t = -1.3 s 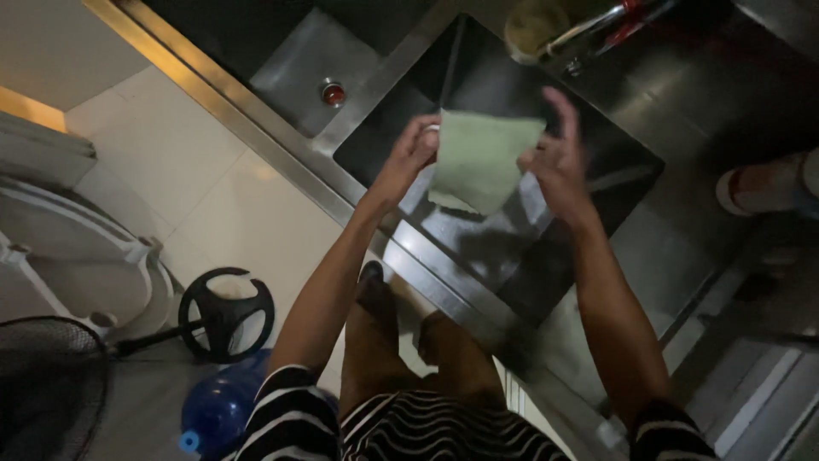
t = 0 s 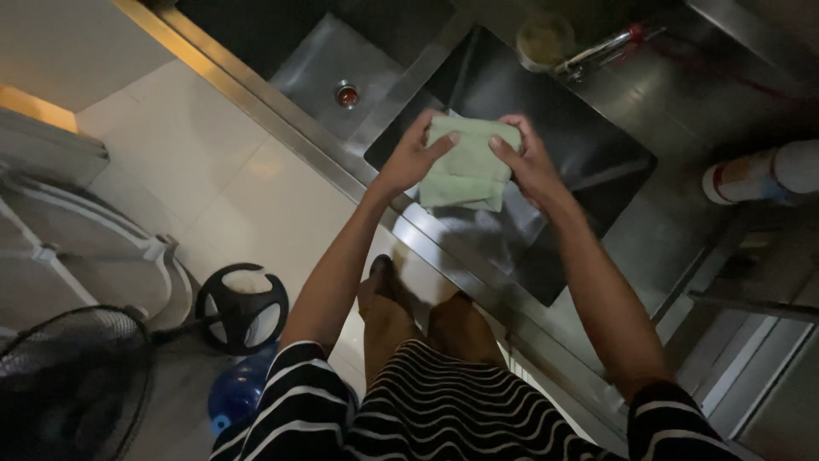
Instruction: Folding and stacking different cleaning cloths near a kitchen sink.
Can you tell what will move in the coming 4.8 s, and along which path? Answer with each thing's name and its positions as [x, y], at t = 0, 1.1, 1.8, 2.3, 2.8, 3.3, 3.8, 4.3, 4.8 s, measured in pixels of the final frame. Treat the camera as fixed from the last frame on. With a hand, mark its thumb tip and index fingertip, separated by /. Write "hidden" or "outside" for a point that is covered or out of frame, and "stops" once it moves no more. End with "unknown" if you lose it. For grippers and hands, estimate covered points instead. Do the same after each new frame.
light green cloth: [467, 163] [428, 115] [454, 141] [458, 152] [469, 210] [453, 233] [376, 270] [352, 290] [354, 261]
left hand: [458, 138]/[454, 129] [403, 103]/[397, 89] [432, 123]/[422, 105] [439, 154]/[406, 107] [451, 220]/[446, 193] [436, 243]/[428, 213] [360, 302]/[358, 249] [324, 303]/[311, 294] [323, 250]/[328, 224]
right hand: [490, 141]/[493, 130] [484, 186]/[470, 161] [474, 128]/[468, 119] [475, 145]/[473, 118] [488, 196]/[484, 167] [480, 217]/[476, 188] [398, 309]/[393, 251] [376, 287]/[379, 254] [380, 260]/[385, 227]

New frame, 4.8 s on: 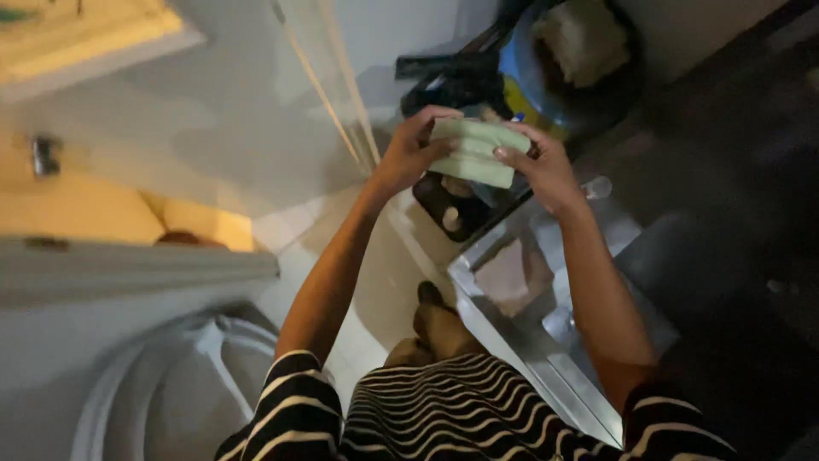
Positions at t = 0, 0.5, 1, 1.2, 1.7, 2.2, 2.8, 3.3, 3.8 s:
light green cloth: [477, 151] [479, 120] [482, 91] [486, 98] [494, 90] [522, 83] stops
pale pink cloth: [511, 275] [511, 275] [511, 275] [511, 275] [511, 275] [511, 275] [511, 275] [512, 346] [541, 364]
left hand: [453, 143]/[456, 121] [451, 112]/[468, 84] [455, 90]/[481, 72] [466, 99]/[487, 76] [480, 113]/[495, 85] [486, 221]/[500, 221] [493, 270]/[505, 259] [465, 286]/[477, 262] [485, 291]/[489, 279]
right hand: [499, 148]/[498, 129] [495, 143]/[505, 122] [509, 125]/[518, 92] [496, 137]/[508, 101] [487, 137]/[510, 109] [489, 225]/[517, 193] [508, 301]/[532, 285] [463, 296]/[481, 294] [485, 307]/[494, 315]

